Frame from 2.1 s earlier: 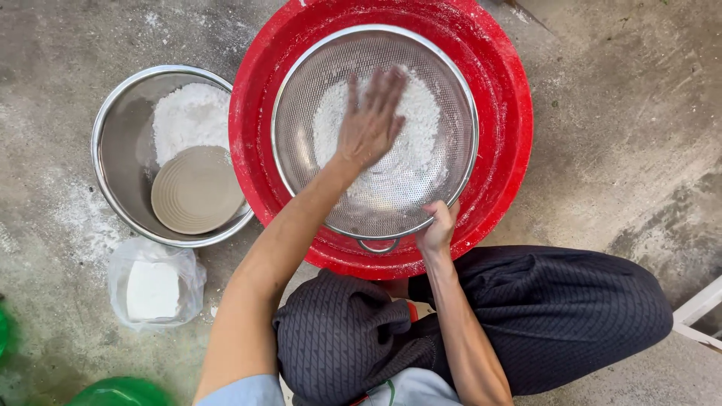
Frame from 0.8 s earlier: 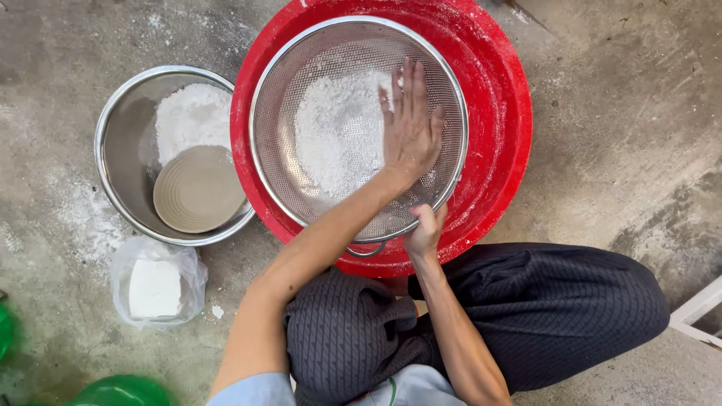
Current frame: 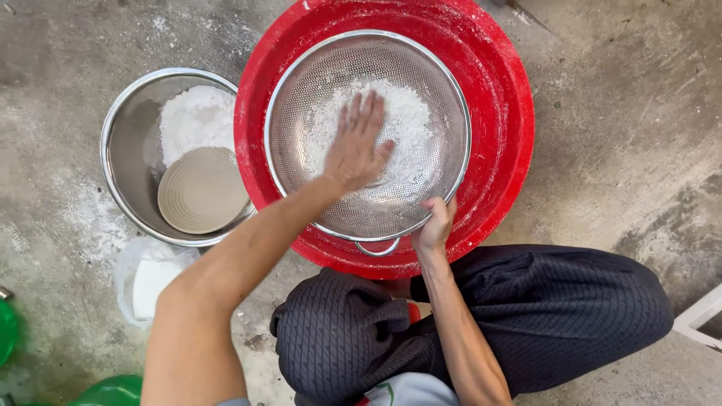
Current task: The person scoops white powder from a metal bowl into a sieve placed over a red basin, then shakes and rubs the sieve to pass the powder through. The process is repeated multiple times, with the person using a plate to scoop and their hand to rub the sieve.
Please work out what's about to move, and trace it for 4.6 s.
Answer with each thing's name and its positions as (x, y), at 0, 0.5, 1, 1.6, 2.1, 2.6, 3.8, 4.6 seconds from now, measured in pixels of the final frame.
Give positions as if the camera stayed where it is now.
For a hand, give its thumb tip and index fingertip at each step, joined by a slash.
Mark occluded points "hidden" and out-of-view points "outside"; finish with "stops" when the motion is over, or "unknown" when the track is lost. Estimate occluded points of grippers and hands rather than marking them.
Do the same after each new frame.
metal mesh sieve: (368, 135) (364, 133) (368, 131) (346, 129) (354, 133) (360, 126) (363, 137) (356, 134)
left hand: (394, 141)/(379, 96) (426, 127)/(437, 87) (436, 157)/(437, 116) (397, 89)/(361, 61) (428, 110)/(409, 67) (376, 103)/(359, 67) (425, 166)/(435, 127) (423, 101)/(398, 66)
right hand: (430, 201)/(432, 178) (426, 204)/(427, 182) (431, 199)/(431, 181) (404, 205)/(408, 179) (415, 208)/(418, 190) (422, 201)/(425, 177) (425, 206)/(427, 185) (417, 210)/(422, 189)

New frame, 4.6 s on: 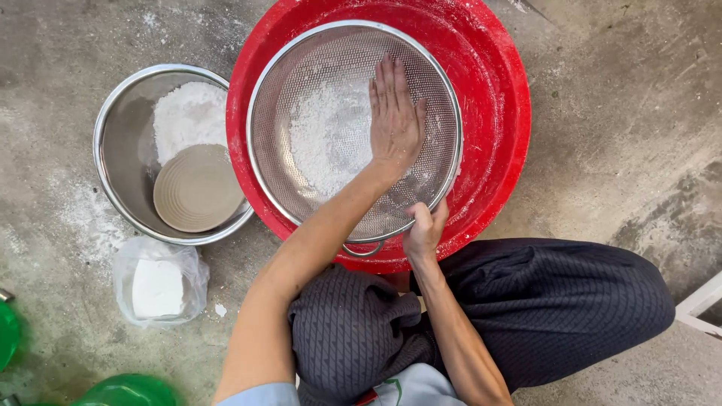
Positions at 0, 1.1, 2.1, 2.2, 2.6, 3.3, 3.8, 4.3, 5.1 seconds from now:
metal mesh sieve: (354, 131) (355, 138) (357, 135) (364, 128) (364, 130) (365, 118) (364, 124) (369, 121) (375, 115)
left hand: (422, 97)/(396, 61) (412, 126)/(414, 84) (401, 110)/(405, 70) (389, 101)/(377, 62) (432, 159)/(427, 119) (425, 137)/(409, 98) (412, 111)/(417, 67) (441, 161)/(448, 111) (453, 116)/(436, 70)
right hand: (415, 207)/(420, 186) (415, 208)/(418, 184) (423, 200)/(425, 185) (423, 199)/(427, 184) (420, 199)/(424, 182) (413, 205)/(419, 188) (420, 205)/(424, 194) (431, 200)/(434, 187) (425, 200)/(432, 185)

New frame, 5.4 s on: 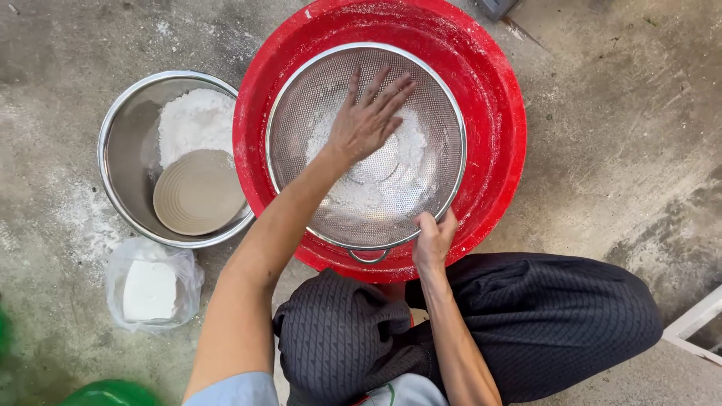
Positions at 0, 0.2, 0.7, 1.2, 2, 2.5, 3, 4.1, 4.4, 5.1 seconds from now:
metal mesh sieve: (367, 145) (379, 137) (371, 141) (378, 131) (370, 128) (357, 132) (351, 131) (362, 138) (356, 131) (345, 137)
left hand: (406, 121)/(413, 81) (391, 139)/(393, 96) (418, 168)/(430, 130) (438, 166)/(432, 126) (393, 142)/(390, 106) (433, 150)/(429, 104) (417, 89)/(377, 54) (424, 178)/(428, 136) (376, 198)/(399, 163) (400, 91)/(374, 57)
right hand: (421, 217)/(423, 209) (431, 210)/(434, 203) (426, 215)/(428, 207) (427, 209)/(431, 197) (425, 207)/(435, 175) (412, 214)/(419, 195) (409, 217)/(417, 198) (420, 211)/(424, 195) (420, 207)/(422, 190) (407, 214)/(411, 191)

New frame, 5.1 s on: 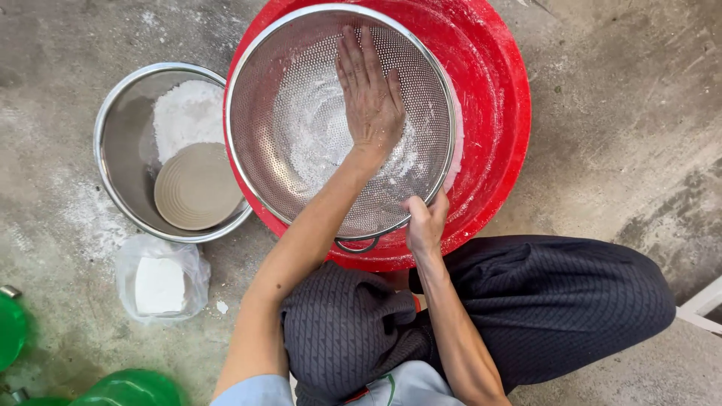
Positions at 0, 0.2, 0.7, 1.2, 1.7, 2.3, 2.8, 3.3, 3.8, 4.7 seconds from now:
metal mesh sieve: (341, 121) (343, 125) (343, 123) (343, 125) (340, 121) (347, 120) (348, 122) (369, 111) stops
left hand: (396, 68)/(366, 31) (414, 104)/(380, 69) (391, 83)/(372, 40) (409, 159)/(416, 114) (418, 103)/(390, 61) (378, 93)/(379, 56) (385, 139)/(395, 105) (390, 172)/(394, 156) (386, 146)/(373, 102) (428, 156)/(426, 114)
right hand: (409, 201)/(412, 177) (407, 200)/(409, 180) (406, 202)/(409, 181) (410, 200)/(410, 186) (403, 202)/(405, 184) (409, 198)/(412, 181) (418, 195)/(422, 175) (423, 184)/(429, 166) (424, 190)/(430, 168) (431, 186)/(433, 173)

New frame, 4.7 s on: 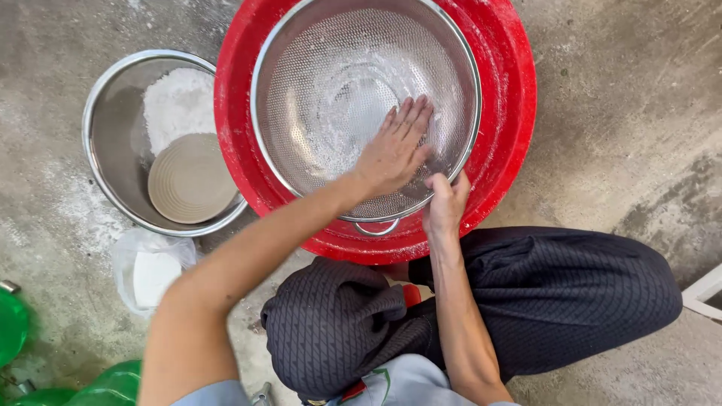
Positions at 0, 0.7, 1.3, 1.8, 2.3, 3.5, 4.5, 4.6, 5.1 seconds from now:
metal mesh sieve: (365, 104) (343, 110) (352, 108) (355, 106) (390, 87) (336, 110) (346, 113) (350, 117) (358, 100)
left hand: (430, 148)/(428, 103) (411, 71)/(392, 28) (435, 123)/(418, 79) (422, 73)/(421, 31) (364, 148)/(362, 133) (388, 121)/(393, 109) (418, 131)/(407, 86) (412, 157)/(422, 117) (418, 103)/(400, 59)
right hand: (433, 178)/(435, 165) (418, 187)/(420, 174) (418, 189)/(421, 177) (425, 188)/(427, 179) (433, 178)/(441, 161) (408, 185)/(408, 166) (409, 191)/(412, 175) (414, 189)/(417, 169) (415, 188)/(420, 172)

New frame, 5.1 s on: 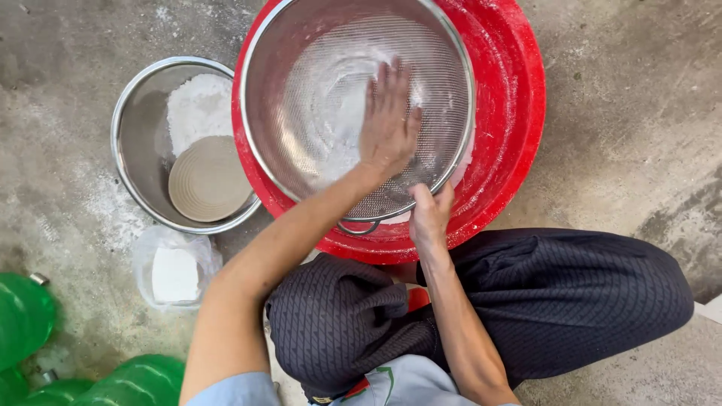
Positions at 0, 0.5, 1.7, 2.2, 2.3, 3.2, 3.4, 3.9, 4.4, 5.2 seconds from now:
metal mesh sieve: (358, 101) (354, 109) (359, 113) (376, 107) (377, 94) (390, 83) (388, 87) (389, 98) (388, 104) (383, 101)
beige round plate: (212, 178) (212, 178) (212, 178) (212, 178) (212, 178) (206, 172) (185, 174) (167, 153) (214, 154) (233, 163)
left hand: (416, 103)/(398, 61) (412, 82)/(414, 48) (424, 105)/(423, 63) (412, 178)/(412, 143) (392, 188)/(397, 158) (179, 181)/(176, 178) (154, 188)/(145, 176) (134, 159)/(123, 145) (184, 159)/(181, 150) (204, 170)/(206, 166)
right hand: (414, 187)/(419, 171) (414, 189)/(417, 172) (415, 190)/(421, 169) (426, 187)/(435, 162) (425, 182)/(434, 159) (426, 170)/(421, 146) (425, 174)/(421, 147) (428, 176)/(425, 150) (429, 174)/(432, 150) (422, 171)/(434, 147)

